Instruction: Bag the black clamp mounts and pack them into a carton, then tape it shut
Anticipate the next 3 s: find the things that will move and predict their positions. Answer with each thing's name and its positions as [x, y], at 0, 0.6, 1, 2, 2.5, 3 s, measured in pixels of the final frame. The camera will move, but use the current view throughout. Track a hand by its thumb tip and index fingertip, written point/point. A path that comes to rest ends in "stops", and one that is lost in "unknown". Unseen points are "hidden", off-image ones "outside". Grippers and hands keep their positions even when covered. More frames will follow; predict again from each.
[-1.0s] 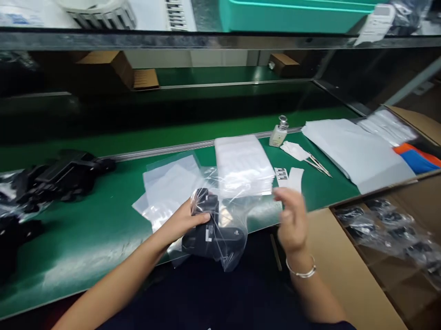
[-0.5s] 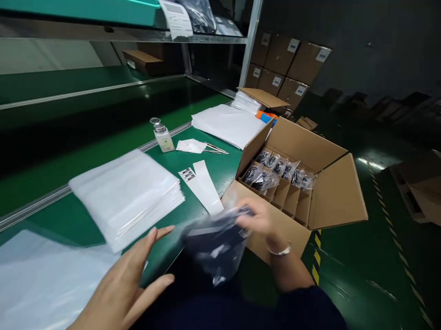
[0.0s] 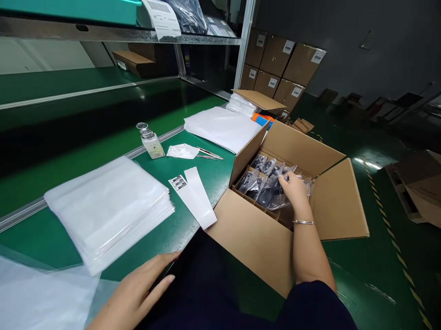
black clamp mount in clear bag: [277, 191] [270, 191] [264, 190] [173, 251] [155, 252] hidden
left hand: [172, 275]/[183, 255] [163, 281]/[173, 262] [162, 279]/[172, 259] [141, 232]/[169, 231] [136, 271]/[163, 260] unknown
right hand: [279, 176]/[281, 180] [263, 178]/[264, 176] [259, 178]/[261, 180] [190, 243]/[186, 240] outside outside

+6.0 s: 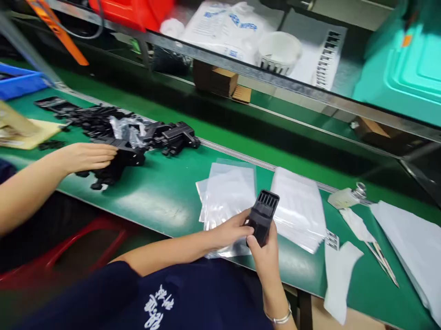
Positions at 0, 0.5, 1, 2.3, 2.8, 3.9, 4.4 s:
black clamp mount: [262, 217] [259, 227] [261, 240] [236, 230] [240, 232] [254, 229] [256, 226]
left hand: [257, 229]/[264, 215] [255, 217]/[251, 211] [260, 216]/[256, 219] [225, 230]/[232, 204] [224, 235]/[233, 218] [247, 228]/[243, 207] [249, 217]/[246, 205]
right hand: [249, 234]/[264, 212] [296, 245]/[283, 231] [289, 263]/[286, 250] [269, 251]/[265, 241] [270, 245]/[265, 241] [281, 236]/[274, 235] [282, 234]/[276, 232]

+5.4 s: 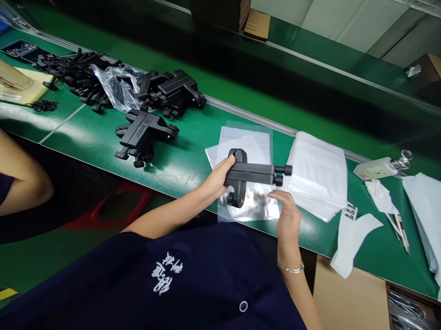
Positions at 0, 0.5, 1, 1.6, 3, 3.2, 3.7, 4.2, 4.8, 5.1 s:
black clamp mount: [251, 174] [276, 194] [285, 216] [289, 213] [262, 186] [257, 183] [257, 183] [257, 183] [255, 182] [257, 191]
white label backing strip: [351, 238] [351, 238] [351, 238] [351, 238] [339, 233] [333, 233] [332, 245] [348, 231] [356, 222] [356, 222]
small barcode sticker: hidden hidden hidden hidden hidden hidden [372, 241] [369, 252] [323, 223] [261, 193]
left hand: [237, 155]/[240, 161] [262, 174]/[264, 169] [296, 193]/[297, 189] [274, 222]/[282, 186] [276, 184]/[275, 169] [317, 216]/[316, 211] [369, 238]/[372, 237] [389, 223]/[401, 224] [250, 176]/[252, 167] [248, 189]/[254, 177]
right hand: [283, 204]/[265, 197] [295, 207]/[293, 191] [282, 230]/[284, 207] [318, 233]/[303, 208] [348, 227]/[354, 223] [348, 231]/[349, 223] [374, 251]/[372, 243] [357, 265]/[369, 257] [331, 224]/[323, 228] [267, 188]/[267, 195]

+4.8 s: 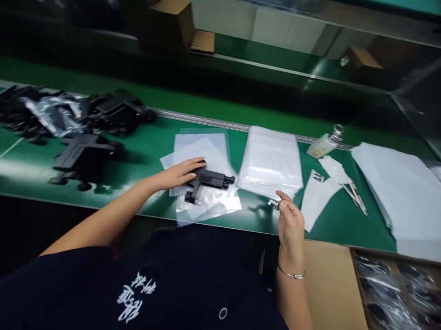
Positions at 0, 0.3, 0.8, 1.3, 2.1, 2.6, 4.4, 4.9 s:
black clamp mount: [207, 180] [208, 187] [207, 187] [205, 187] [205, 189] [246, 189] hidden hidden
small barcode sticker: [274, 204] [212, 189] [213, 188] [211, 187] [210, 190] [250, 189] hidden hidden
left hand: [200, 174]/[206, 166] [203, 188]/[210, 175] [203, 189]/[211, 175] [203, 195]/[212, 189] [186, 173]/[195, 163] [224, 221]/[229, 201] [189, 188]/[189, 195] [203, 192]/[204, 198]
right hand: [279, 202]/[275, 208] [216, 182]/[219, 189] [216, 182]/[220, 189] [215, 182]/[219, 190] [220, 196]/[219, 178] [258, 201]/[272, 186] unknown

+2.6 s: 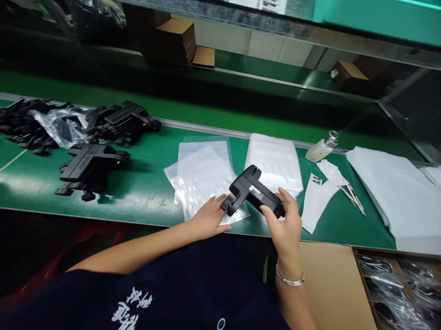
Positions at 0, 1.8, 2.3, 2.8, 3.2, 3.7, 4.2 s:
black clamp mount: [252, 192] hidden hidden [266, 237] [241, 212] [240, 190] [223, 202]
small barcode sticker: [256, 192] hidden hidden hidden [246, 210] hidden hidden
clear plastic bag: [207, 183] [208, 187] [210, 185] [212, 188] [213, 184] [230, 186] [237, 223]
left hand: [230, 225]/[234, 206] [195, 194]/[195, 201] [209, 197]/[210, 204] [220, 199]/[224, 204] [223, 194]/[225, 197] [254, 221]/[264, 212] [215, 208]/[230, 198]

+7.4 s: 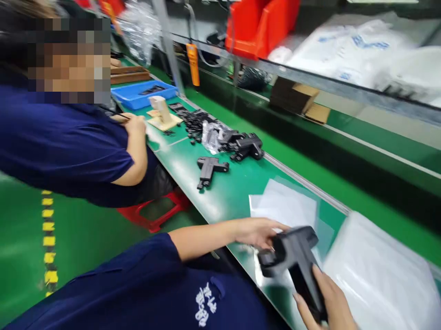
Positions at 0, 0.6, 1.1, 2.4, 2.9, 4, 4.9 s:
black clamp mount: [296, 264] [306, 276] [337, 306] [323, 305] [318, 290] [316, 272] [315, 249]
left hand: [284, 237]/[293, 236] [312, 269]/[299, 247] [315, 306]/[352, 292] [318, 319]/[322, 280] [318, 273]/[306, 249] [307, 245]/[302, 239] [300, 215]/[305, 232]

